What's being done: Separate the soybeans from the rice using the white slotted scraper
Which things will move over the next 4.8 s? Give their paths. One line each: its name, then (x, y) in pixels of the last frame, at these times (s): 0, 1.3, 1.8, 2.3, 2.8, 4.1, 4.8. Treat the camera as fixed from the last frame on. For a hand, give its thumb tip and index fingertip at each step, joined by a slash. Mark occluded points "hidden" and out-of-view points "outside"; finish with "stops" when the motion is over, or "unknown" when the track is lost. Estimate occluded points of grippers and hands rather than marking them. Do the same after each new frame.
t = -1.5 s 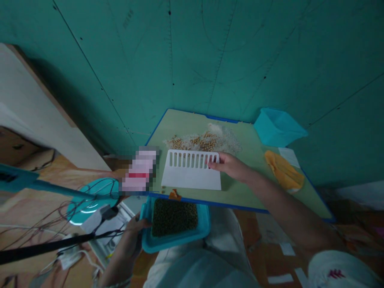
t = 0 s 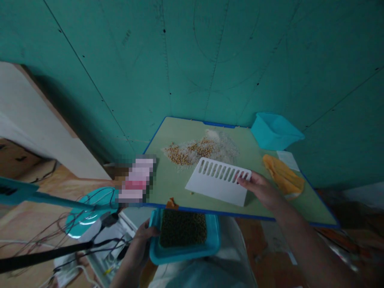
white slotted scraper: (219, 182) (221, 183) (227, 191) (233, 169) (244, 168) (244, 185) (250, 183)
teal plastic tub of green beans: (184, 234) (186, 233) (187, 233) (185, 234) (186, 233) (189, 233) (192, 234)
left hand: (161, 233)/(163, 221) (164, 231)/(167, 218) (166, 229)/(168, 218) (164, 233)/(166, 219) (165, 232)/(166, 220) (167, 233)/(172, 215) (168, 231)/(172, 216)
right hand: (237, 178)/(234, 177) (238, 182)/(234, 180) (247, 186)/(243, 184) (248, 166)/(245, 164) (259, 165)/(258, 164) (261, 180)/(257, 181) (265, 179)/(264, 178)

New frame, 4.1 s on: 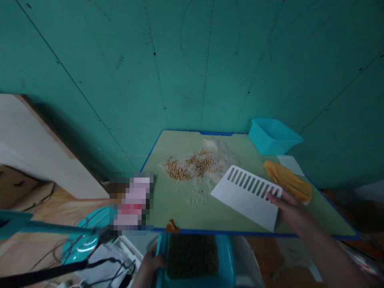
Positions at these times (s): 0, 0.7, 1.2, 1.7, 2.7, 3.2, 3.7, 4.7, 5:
white slotted scraper: (248, 198) (255, 195) (256, 206) (256, 215) (243, 196) (238, 196) (237, 197) (235, 202) (238, 199)
teal plastic tub of green beans: (194, 261) (198, 261) (204, 259) (201, 262) (197, 261) stops
left hand: (170, 263)/(174, 240) (171, 259)/(175, 240) (179, 248)/(176, 237) (173, 254)/(168, 244) (174, 256)/(176, 242) (173, 258)/(176, 242) stops
right hand: (266, 192)/(263, 192) (270, 190)/(269, 188) unknown

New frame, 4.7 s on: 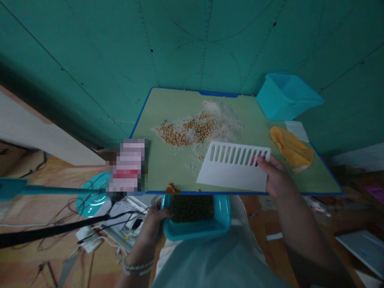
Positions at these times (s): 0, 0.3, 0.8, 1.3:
white slotted scraper: (235, 166) (238, 163) (230, 143) (225, 151)
right hand: (255, 157)/(252, 157) (260, 152)/(257, 153) (250, 135)/(248, 134) (246, 141)/(243, 141)

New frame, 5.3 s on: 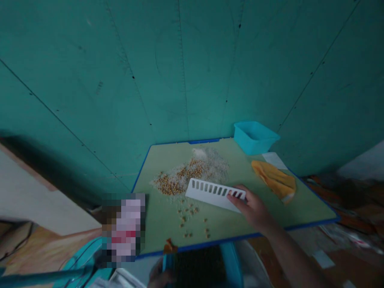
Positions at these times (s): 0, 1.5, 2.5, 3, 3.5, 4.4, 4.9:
white slotted scraper: (216, 195) (219, 232) (219, 240) (206, 217) (202, 225) (207, 237) (209, 236)
teal plastic tub of green beans: (202, 268) (203, 277) (200, 279) (197, 283) (195, 281) stops
left hand: (173, 276)/(170, 265) (177, 277)/(178, 258) (175, 280)/(176, 262) (169, 285)/(171, 268) (170, 285)/(171, 269) (165, 284)/(166, 269) (167, 282)/(167, 268)
right hand: (228, 195)/(227, 195) (235, 232)/(235, 235) (238, 240)/(237, 241) (222, 220)/(221, 220) (219, 228)/(218, 228) (224, 236)/(224, 239) (226, 236)/(226, 238)

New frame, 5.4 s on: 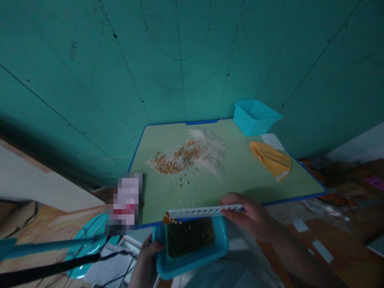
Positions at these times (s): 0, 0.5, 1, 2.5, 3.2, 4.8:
white slotted scraper: (206, 212) (204, 210) (223, 179) (215, 170) (197, 171) (194, 185)
right hand: (224, 213)/(224, 214) (221, 212)/(220, 214) (235, 178)/(235, 178) (226, 169)/(226, 169) (210, 167)/(210, 167) (206, 181)/(209, 177)

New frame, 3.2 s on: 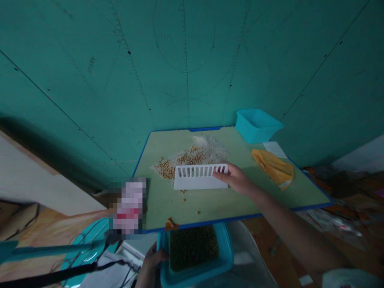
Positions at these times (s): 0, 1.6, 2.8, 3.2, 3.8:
white slotted scraper: (201, 177) (197, 191) (231, 209) (213, 218) (200, 189)
teal plastic tub of green beans: (196, 253) (196, 255) (203, 252) (187, 254) (184, 257)
left hand: (170, 254)/(169, 244) (172, 257)/(173, 242) (178, 252)/(181, 237) (162, 257)/(158, 249) (159, 259)/(161, 244)
right hand: (213, 174)/(214, 173) (209, 187)/(212, 184) (243, 204)/(242, 201) (229, 211)/(228, 209) (211, 182)/(212, 184)

